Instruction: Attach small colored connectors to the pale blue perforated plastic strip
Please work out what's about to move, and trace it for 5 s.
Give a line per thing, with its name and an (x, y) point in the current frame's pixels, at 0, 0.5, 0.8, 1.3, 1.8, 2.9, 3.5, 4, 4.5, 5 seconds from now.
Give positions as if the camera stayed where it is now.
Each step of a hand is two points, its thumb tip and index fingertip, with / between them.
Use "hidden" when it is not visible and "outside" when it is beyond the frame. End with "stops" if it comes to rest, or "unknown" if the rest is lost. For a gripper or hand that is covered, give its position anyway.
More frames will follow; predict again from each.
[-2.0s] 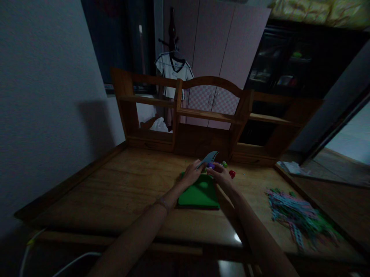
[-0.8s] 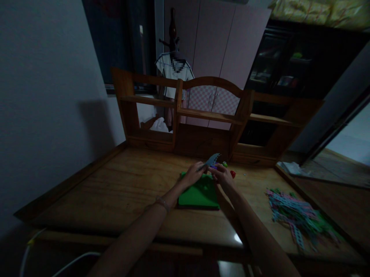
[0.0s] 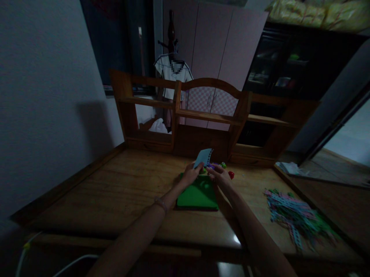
pale blue perforated paper sheet: (203, 158) (196, 154) (198, 154) (200, 155) (200, 156) (200, 156) (201, 156) (202, 157) stops
purple craft punch: (212, 166) (218, 164) (216, 163) (216, 165) (217, 164) (219, 163) stops
right hand: (210, 169)/(209, 166) (224, 160)/(215, 165) (221, 161)/(215, 164) (222, 160)/(213, 164) (223, 160)/(213, 164) (225, 160)/(217, 162) (226, 160)/(217, 162) (226, 160)/(219, 163) stops

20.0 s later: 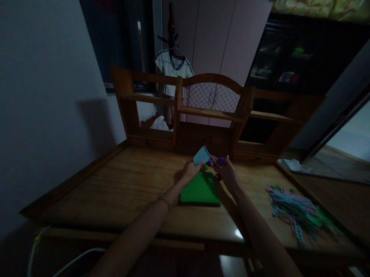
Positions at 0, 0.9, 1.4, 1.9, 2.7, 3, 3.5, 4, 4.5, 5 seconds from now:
purple craft punch: hidden (222, 160) (223, 160) (217, 160) (213, 161) stops

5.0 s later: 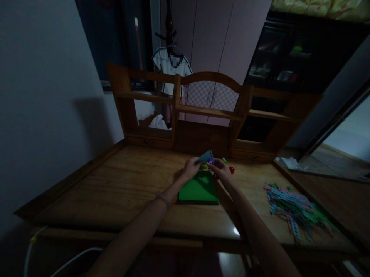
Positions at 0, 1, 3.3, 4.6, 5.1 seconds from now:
pale blue perforated paper sheet: (205, 157) (206, 159) (192, 148) stops
left hand: (204, 162)/(204, 162) (203, 163)/(205, 164) (194, 155)/(195, 159) stops

